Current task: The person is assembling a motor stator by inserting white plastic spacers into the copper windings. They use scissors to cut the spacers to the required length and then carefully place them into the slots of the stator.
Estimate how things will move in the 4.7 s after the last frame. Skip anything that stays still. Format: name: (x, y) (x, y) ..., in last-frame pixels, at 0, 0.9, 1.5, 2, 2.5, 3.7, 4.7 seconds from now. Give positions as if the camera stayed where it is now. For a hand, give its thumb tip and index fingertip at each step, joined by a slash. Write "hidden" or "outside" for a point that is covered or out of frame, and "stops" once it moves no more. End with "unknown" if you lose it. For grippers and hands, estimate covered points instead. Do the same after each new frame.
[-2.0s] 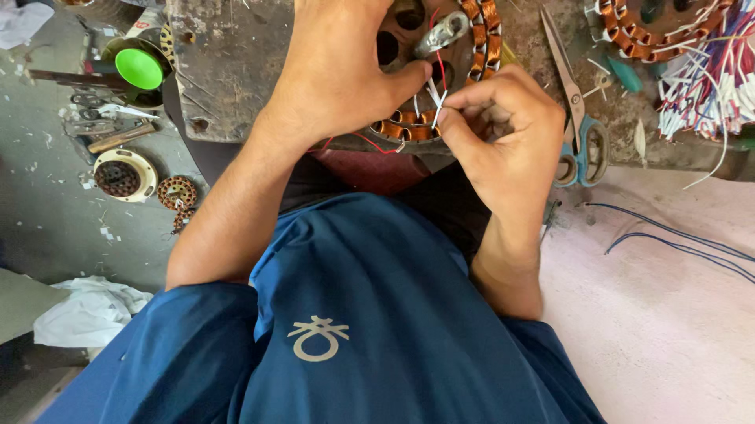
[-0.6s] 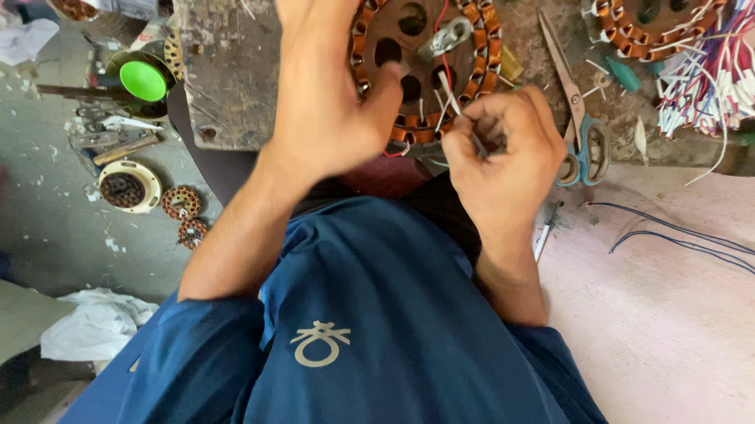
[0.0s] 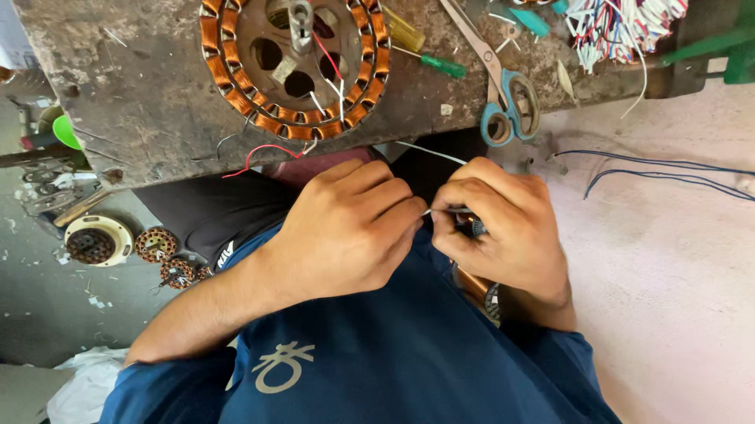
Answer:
blue-handled scissors: (495, 73) (503, 73) (461, 284) (440, 264) (432, 262) (520, 110) hidden
long white sleeving tube: (439, 154) (405, 181) (428, 201) (430, 209) (424, 207) (472, 22) (468, 10)
short white sleeve piece: (428, 212) hidden hidden hidden hidden hidden (392, 205)
left hand: (410, 231)/(410, 215) (377, 211)/(378, 214) (412, 220)/(411, 228) (418, 219)/(416, 228) (411, 220)/(402, 228) outside (390, 224)/(355, 211)
right hand: (437, 215)/(442, 207) (508, 105)/(523, 87) (492, 340)/(445, 302) (440, 320)/(431, 281) (437, 315)/(430, 280) (518, 127)/(555, 101) (408, 194)/(404, 189)

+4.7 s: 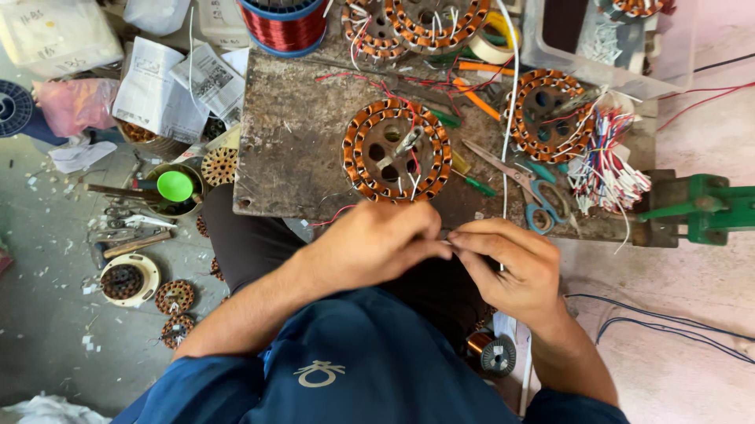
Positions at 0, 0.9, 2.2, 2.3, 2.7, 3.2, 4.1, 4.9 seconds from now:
short white sleeve piece: (447, 243) (473, 249) (431, 206) (420, 166) (412, 132) (404, 146) (396, 155) (398, 158)
left hand: (444, 254)/(425, 236) (417, 91)/(420, 75) (406, 119)/(411, 107) (419, 135)/(428, 126) (382, 127)/(418, 111) (393, 146)/(400, 136) (390, 149)/(388, 100) (389, 156)/(391, 118)
right hand: (457, 242)/(457, 234) (482, 258)/(487, 244) (448, 208)/(455, 196) (438, 170)/(449, 163) (419, 135)/(429, 130) (425, 148)/(432, 133) (409, 165)/(409, 153) (419, 167)/(424, 156)

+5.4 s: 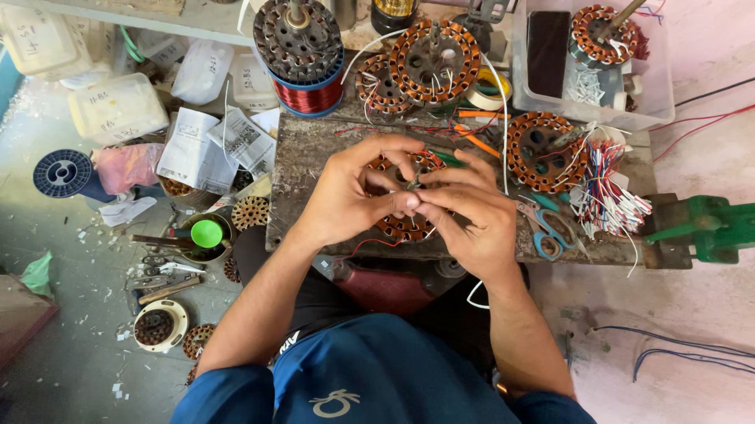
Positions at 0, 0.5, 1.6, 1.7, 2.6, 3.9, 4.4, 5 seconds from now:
short white sleeve piece: (414, 196) (424, 180) (408, 184) (405, 186) (416, 203) stops
left hand: (415, 201)/(419, 148) (388, 175)/(383, 167) (387, 193)/(404, 168) (396, 188)/(406, 170) (399, 206)/(411, 196) (403, 199)/(407, 188) (394, 191)/(389, 185) (397, 192)/(390, 183)
right hand: (416, 204)/(419, 194) (433, 186)/(441, 179) (423, 217)/(428, 211) (424, 217)/(428, 211) (422, 216)/(428, 209) (418, 202)/(422, 192) (413, 195)/(420, 195) (420, 208)/(422, 204)

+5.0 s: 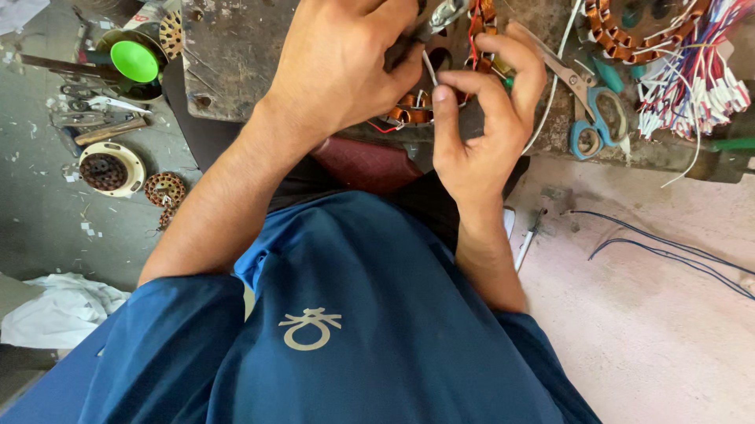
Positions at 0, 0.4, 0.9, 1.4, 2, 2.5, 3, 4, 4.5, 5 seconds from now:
short white sleeve piece: (429, 67) (429, 72) (426, 58) (418, 61) (428, 72) (429, 72) (427, 67) (425, 56) (437, 26) (381, 1)
right hand: (438, 85)/(445, 78) (449, 90)/(444, 81) (421, 68)/(441, 62) (416, 72)/(438, 75) (436, 96)/(437, 86) (443, 94)/(441, 82) (461, 83)/(453, 70) (421, 69)/(445, 78) (431, 41)/(454, 37) (445, 33)/(464, 4)

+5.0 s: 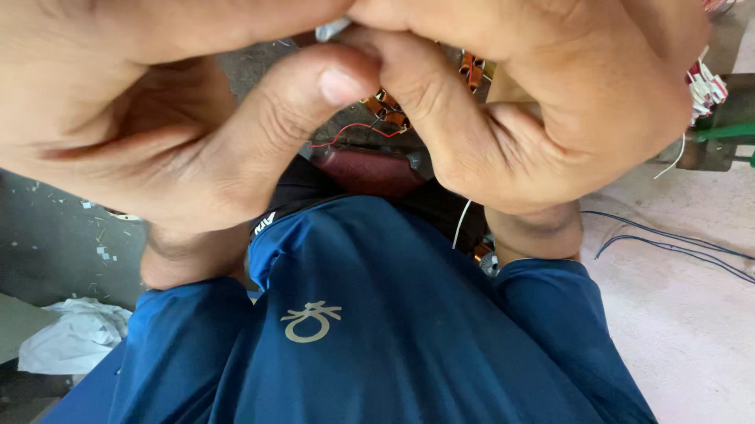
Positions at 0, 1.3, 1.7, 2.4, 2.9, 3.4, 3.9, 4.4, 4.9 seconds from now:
blue-handled scissors: (567, 81) (567, 81) (567, 81) (567, 81) (567, 81) (577, 79) (653, 131) (499, 178) (511, 186)
long white sleeving tube: (461, 221) (565, 89) (560, 92) (559, 86) (570, 97) (576, 107) (592, 100) (617, 78) (611, 94)
short white sleeve piece: (334, 28) (465, 170) (451, 173) (446, 191) (456, 179) (480, 174) (480, 138) (503, 146) (497, 155)
left hand: (353, 86)/(326, 23) (448, 173)/(450, 159) (440, 184)/(445, 169) (430, 206)/(436, 188) (452, 193)/(450, 174) (465, 178)/(465, 172) (465, 143)/(476, 136) (527, 142)/(535, 133) (515, 143)/(529, 133)
right hand: (399, 51)/(411, 25) (463, 173)/(488, 161) (458, 169)/(470, 159) (451, 184)/(464, 173) (463, 174)/(470, 168) (596, 127)/(611, 102) (628, 184)/(650, 171) (445, 262)/(472, 209) (453, 253)/(492, 205)

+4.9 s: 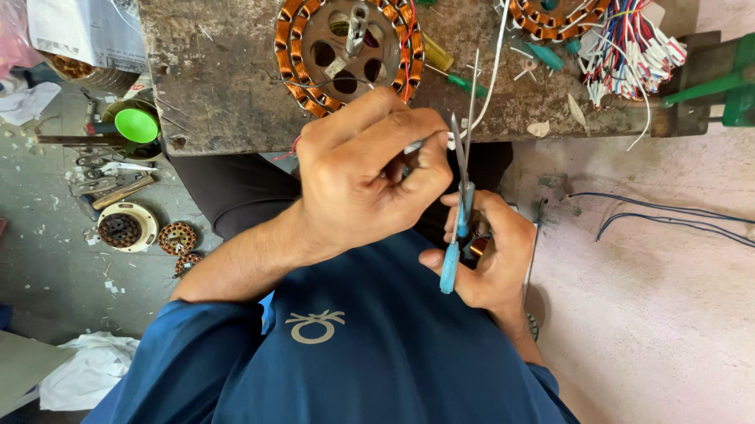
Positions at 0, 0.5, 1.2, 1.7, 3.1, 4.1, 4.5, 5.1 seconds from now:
blue-handled scissors: (461, 177) (450, 167) (448, 161) (448, 162) (453, 173) (506, 93) stops
long white sleeving tube: (494, 73) (492, 75) (488, 74) (485, 74) (479, 76) (441, 74) (435, 69) (437, 68)
short white sleeve piece: (414, 147) (412, 153) (411, 154) (409, 154) (402, 152) (359, 170) (351, 169) (361, 171)
left hand: (433, 134)/(437, 122) (428, 140)/(434, 127) (430, 145)/(437, 136) (426, 146)/(433, 137) (422, 142)/(427, 133) (363, 173)/(372, 132) (362, 176)/(360, 138) (364, 186)/(353, 163)
right hand: (412, 250)/(445, 198) (403, 240)/(442, 196) (402, 251)/(433, 206) (405, 251)/(434, 204) (417, 233)/(439, 201) (415, 179)/(419, 155) (372, 175)/(372, 158) (380, 173)/(380, 156)

